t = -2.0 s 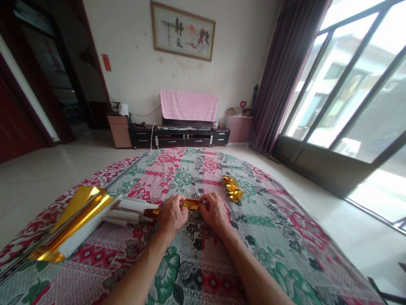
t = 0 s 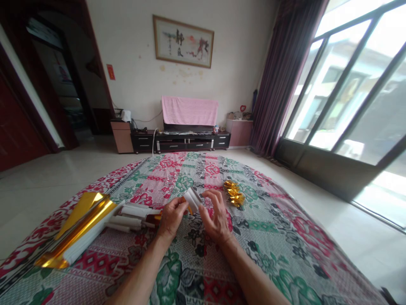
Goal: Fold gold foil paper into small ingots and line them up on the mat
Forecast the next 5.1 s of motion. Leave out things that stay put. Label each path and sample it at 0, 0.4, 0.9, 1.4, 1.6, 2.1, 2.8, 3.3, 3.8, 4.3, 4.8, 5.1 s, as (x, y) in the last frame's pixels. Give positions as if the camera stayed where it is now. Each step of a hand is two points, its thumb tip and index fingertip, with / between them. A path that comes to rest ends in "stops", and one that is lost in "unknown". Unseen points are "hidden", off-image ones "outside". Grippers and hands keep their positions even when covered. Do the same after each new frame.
small gold foil paper with white backing: (193, 200) (195, 205) (195, 207) stops
left hand: (186, 202)/(188, 203) (186, 205)/(191, 203) (188, 206)/(190, 206) (189, 207)/(189, 206) (189, 207)/(190, 207) (195, 207)/(195, 204) (196, 209)/(196, 210) (196, 210)/(196, 210) (197, 209)/(197, 209) (197, 209)/(197, 207) (196, 208)/(196, 202) (194, 208)/(194, 197)
right hand: (203, 205)/(203, 196) (207, 198)/(202, 197) (204, 201)/(200, 201) (203, 209)/(196, 200) (202, 210)/(196, 203) (201, 208)/(198, 205) (200, 207)/(193, 206) (200, 207)/(193, 207) (200, 205)/(195, 209) (198, 207)/(192, 210) (198, 206)/(193, 207) (197, 205)/(192, 206)

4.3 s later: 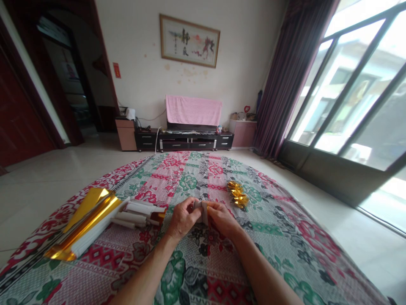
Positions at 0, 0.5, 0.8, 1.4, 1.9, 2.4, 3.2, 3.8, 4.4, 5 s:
small gold foil paper with white backing: (202, 212) (202, 211) (199, 210) (198, 212) (197, 214) (197, 214) (204, 218) (205, 221) (205, 223) (202, 217)
left hand: (201, 208)/(201, 206) (199, 207)/(200, 201) (197, 208)/(198, 196) (194, 212)/(199, 197) (192, 211)/(198, 203) (197, 214)/(201, 201) (199, 217)/(202, 216) (198, 218)/(202, 218) (197, 219)/(204, 221) (197, 216)/(201, 216)
right hand: (202, 206)/(196, 209) (201, 205)/(196, 206) (201, 205)/(196, 205) (203, 207)/(200, 211) (205, 209)/(202, 215) (206, 211)/(202, 213) (217, 214)/(205, 205) (214, 216)/(208, 217) (216, 217)/(209, 219) (207, 210)/(203, 206)

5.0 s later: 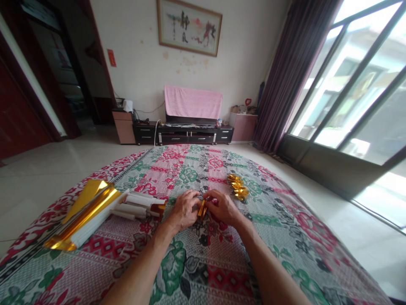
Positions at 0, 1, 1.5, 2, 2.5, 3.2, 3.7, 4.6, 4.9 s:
small gold foil paper with white backing: (202, 208) (200, 210) (201, 210) (200, 209) (202, 209) (202, 214) (201, 214) (201, 216) (201, 218)
left hand: (197, 208)/(201, 208) (196, 206)/(200, 203) (198, 209)/(198, 212) (196, 210)/(199, 212) (200, 213)/(198, 216) (197, 209)/(196, 217) (197, 210)/(196, 215) (195, 213)/(201, 208) (196, 213)/(202, 206)
right hand: (208, 202)/(203, 199) (207, 205)/(201, 199) (207, 206)/(203, 200) (207, 207)/(204, 207) (208, 207)/(204, 207) (207, 204)/(200, 203) (206, 202)/(202, 206) stops

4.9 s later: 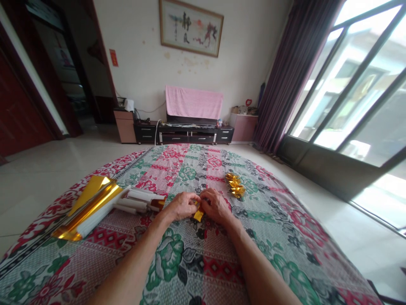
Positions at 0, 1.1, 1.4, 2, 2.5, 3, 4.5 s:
small gold foil paper with white backing: (199, 213) (198, 214) (199, 214) (200, 211) (199, 196) stops
left hand: (194, 209)/(200, 202) (193, 207)/(200, 206) (195, 209)/(201, 210) (195, 208)/(201, 209) (195, 199)/(201, 195) stops
right hand: (203, 200)/(200, 202) (203, 202)/(199, 202) (203, 201)/(199, 201) (207, 202)/(207, 209) (204, 193)/(202, 196) (206, 194)/(204, 198) (201, 198)/(195, 194)

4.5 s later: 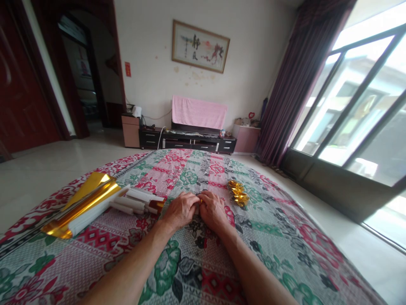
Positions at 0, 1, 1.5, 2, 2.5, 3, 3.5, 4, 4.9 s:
small gold foil paper with white backing: (200, 201) (201, 205) (201, 207) (200, 208) (200, 211) (199, 204) (198, 203) (198, 200) (200, 200)
right hand: (202, 203)/(196, 199) (206, 198)/(200, 201) (205, 200)/(201, 202) (203, 203)/(198, 205) (205, 208)/(197, 206) (201, 207)/(198, 204) (200, 206)/(199, 206) (203, 211)/(198, 211) (203, 203)/(203, 202)

